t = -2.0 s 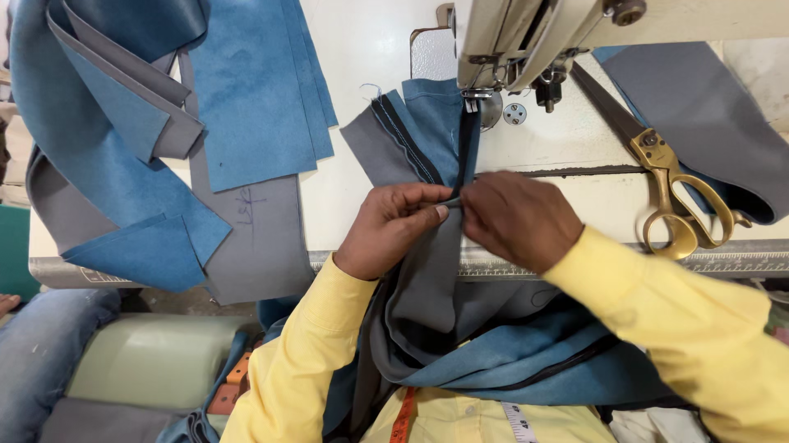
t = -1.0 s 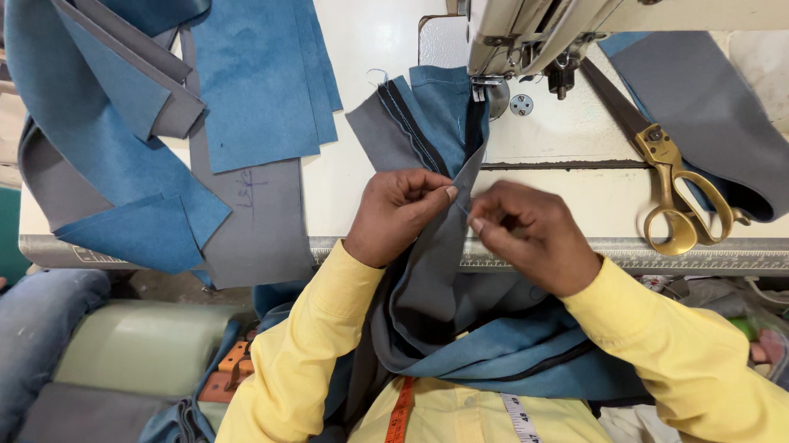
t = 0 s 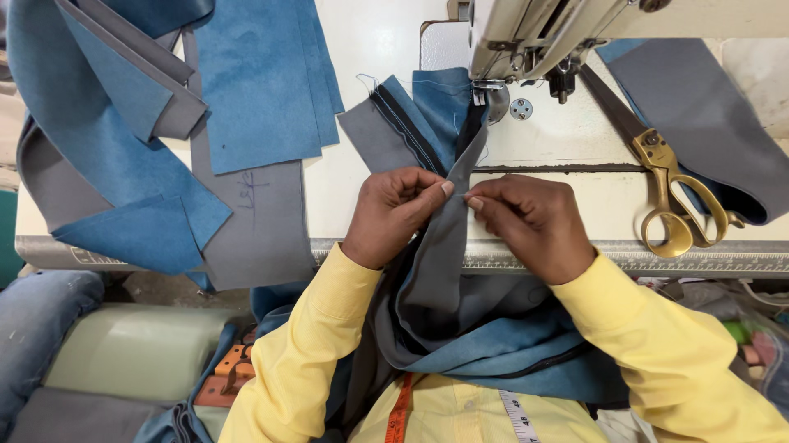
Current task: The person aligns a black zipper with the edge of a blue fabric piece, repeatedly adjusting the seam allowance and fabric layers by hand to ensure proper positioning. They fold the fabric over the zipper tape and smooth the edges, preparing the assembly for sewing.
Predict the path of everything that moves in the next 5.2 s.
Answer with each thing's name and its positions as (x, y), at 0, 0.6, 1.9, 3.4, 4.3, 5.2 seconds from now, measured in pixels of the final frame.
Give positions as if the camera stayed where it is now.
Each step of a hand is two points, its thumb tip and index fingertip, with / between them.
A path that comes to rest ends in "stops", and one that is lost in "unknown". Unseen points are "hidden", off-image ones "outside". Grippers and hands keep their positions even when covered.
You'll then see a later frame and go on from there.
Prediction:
blue and grey fabric piece with black zipper: (441, 240) (445, 244) (451, 244) (461, 246) (465, 241) (474, 239)
left hand: (445, 189)/(448, 193) (452, 173)/(445, 200) (450, 238)/(450, 223) (463, 217)/(455, 218) (463, 211)/(456, 212) (461, 245)/(460, 244)
right hand: (477, 208)/(471, 198) (474, 205)/(467, 206) (474, 216)/(473, 205) (484, 219)/(475, 214) (482, 217)/(477, 214) (494, 202)/(492, 201)

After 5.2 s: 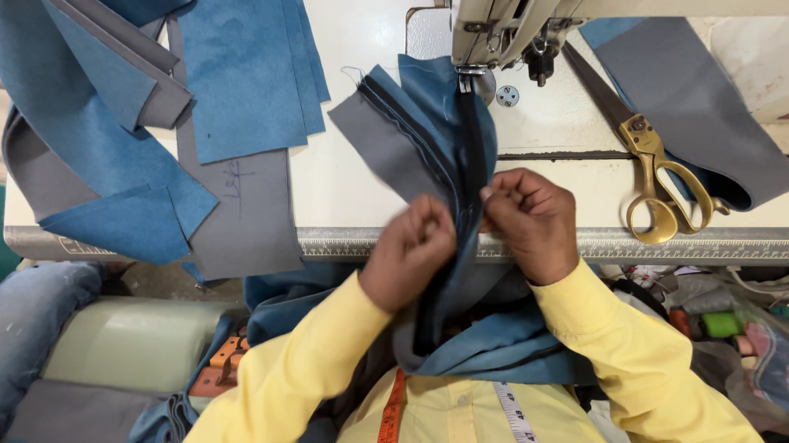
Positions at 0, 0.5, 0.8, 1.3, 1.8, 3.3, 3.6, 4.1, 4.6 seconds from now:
blue and grey fabric piece with black zipper: (464, 234) (456, 240) (458, 234) (459, 235) (451, 245) (441, 253) stops
left hand: (450, 240)/(449, 239) (455, 226)/(453, 214) (450, 246)/(449, 244) (448, 245)/(447, 248) (401, 261)/(398, 236) (430, 240)/(440, 228) (432, 238)/(444, 222) (436, 238)/(446, 224) (436, 241)/(447, 228)
right hand: (483, 197)/(480, 195) (474, 223)/(473, 204) (464, 247)/(468, 205) (469, 241)/(468, 208) (464, 260)/(460, 221) (454, 251)/(453, 234) (461, 236)/(459, 215) (463, 236)/(453, 220) (461, 232)/(459, 217)

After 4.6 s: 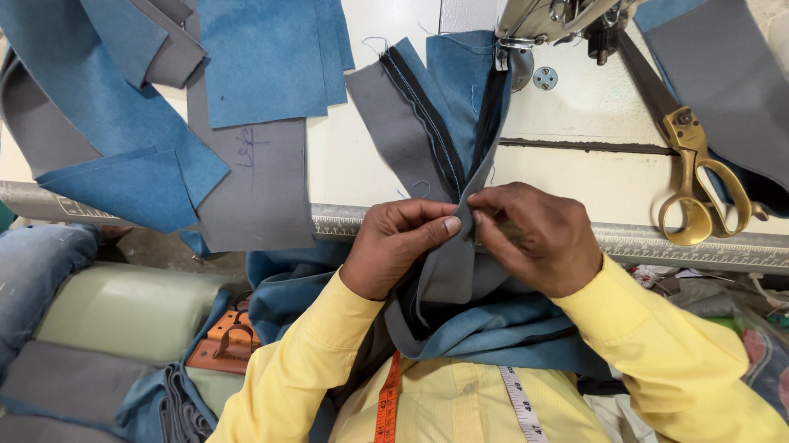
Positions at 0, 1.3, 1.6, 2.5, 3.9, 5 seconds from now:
blue and grey fabric piece with black zipper: (456, 240) (460, 244) (460, 245) (456, 242) (468, 227) (450, 246)
left hand: (451, 225)/(462, 213) (462, 223)/(468, 216) (462, 224)/(468, 220) (449, 215)/(453, 211) (468, 245)/(454, 244) (370, 316)/(367, 270)
right hand: (480, 218)/(480, 201) (472, 251)/(479, 219) (488, 241)/(481, 225) (503, 301)/(487, 281) (478, 247)/(475, 243) (478, 248)/(470, 242)

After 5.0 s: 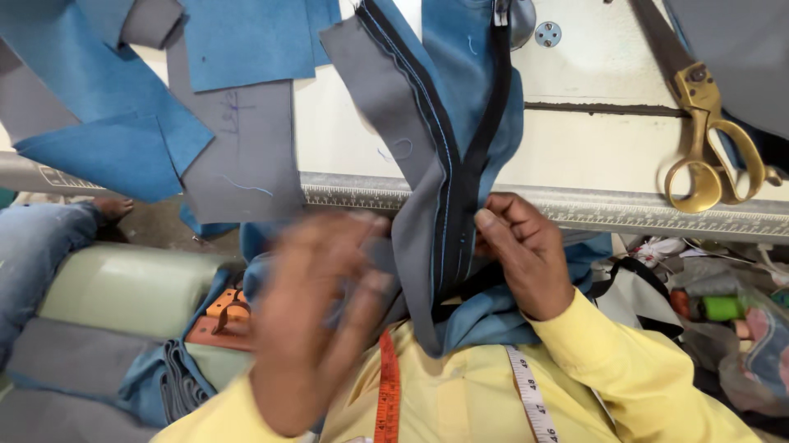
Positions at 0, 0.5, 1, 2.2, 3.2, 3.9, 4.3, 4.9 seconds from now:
blue and grey fabric piece with black zipper: (450, 221) (455, 218) (458, 227) (453, 228) (460, 223) (469, 224) (469, 220) (480, 211)
left hand: (362, 290)/(358, 242) (453, 259)/(434, 237) (447, 253)/(460, 241) (438, 238)/(447, 234) (458, 241)/(455, 239) (455, 243)/(441, 212) (462, 262)/(449, 218) (492, 248)/(478, 241)
right hand: (479, 223)/(471, 217) (450, 346)/(450, 322) (420, 414)/(413, 346) (472, 313)/(469, 304) (485, 260)/(484, 259) (505, 259)/(498, 260) (507, 258)/(497, 261) (500, 263)/(489, 255)

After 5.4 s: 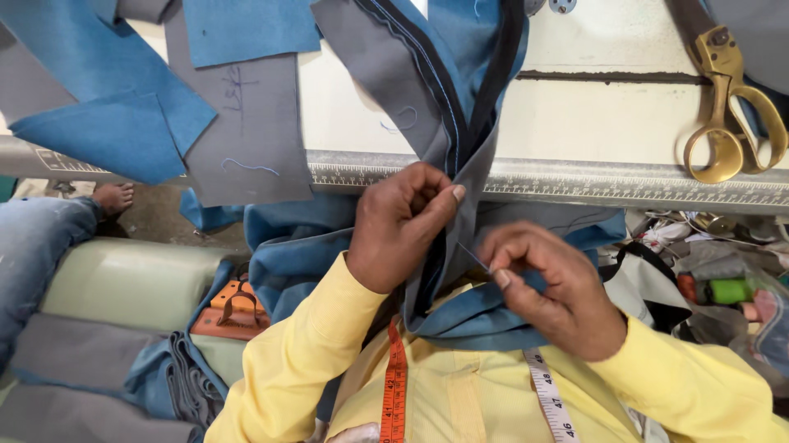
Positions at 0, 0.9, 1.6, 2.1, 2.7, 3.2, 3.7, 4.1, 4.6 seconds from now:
blue and grey fabric piece with black zipper: (456, 221) (457, 190) (445, 216) (445, 215) (439, 213) stops
left hand: (457, 192)/(447, 201) (460, 205)/(456, 202) (413, 248)/(407, 230) (421, 246)/(425, 231) (436, 244)/(431, 232) (418, 256)/(408, 249) (427, 243)/(422, 232) (421, 253)/(411, 247) (417, 268)/(408, 260)
right hand: (503, 277)/(503, 272) (483, 268)/(485, 226) (478, 225)/(472, 229) (475, 222)/(464, 227) (459, 234)/(457, 230) (460, 230)/(459, 228) (454, 236)/(451, 231) stops

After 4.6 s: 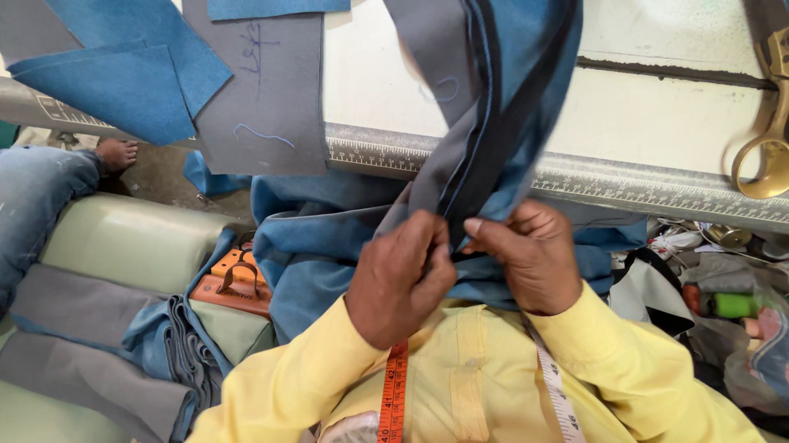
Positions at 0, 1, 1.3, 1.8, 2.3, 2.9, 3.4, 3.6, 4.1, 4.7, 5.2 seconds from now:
blue and grey fabric piece with black zipper: (459, 207) (456, 218) (439, 222) (463, 266) (455, 278) (450, 266) (463, 255) (469, 257) (471, 257) (474, 253) (476, 259)
left hand: (438, 259)/(430, 249) (436, 266)/(425, 258) (421, 257)/(410, 254) (471, 352)/(437, 288) (442, 285)/(419, 282) (432, 287)/(438, 251) (443, 303)/(463, 241) (438, 294)/(452, 250) (455, 298)/(466, 266) (464, 271)/(467, 261) (472, 286)/(474, 277)
right hand: (475, 225)/(474, 221) (482, 290)/(484, 237) (489, 372)/(478, 304) outside/(356, 417) outside (472, 292)/(473, 277) (498, 249)/(471, 233) (509, 256)/(481, 237) (487, 274)/(472, 258) (488, 278)/(486, 266) (489, 274)/(487, 267)

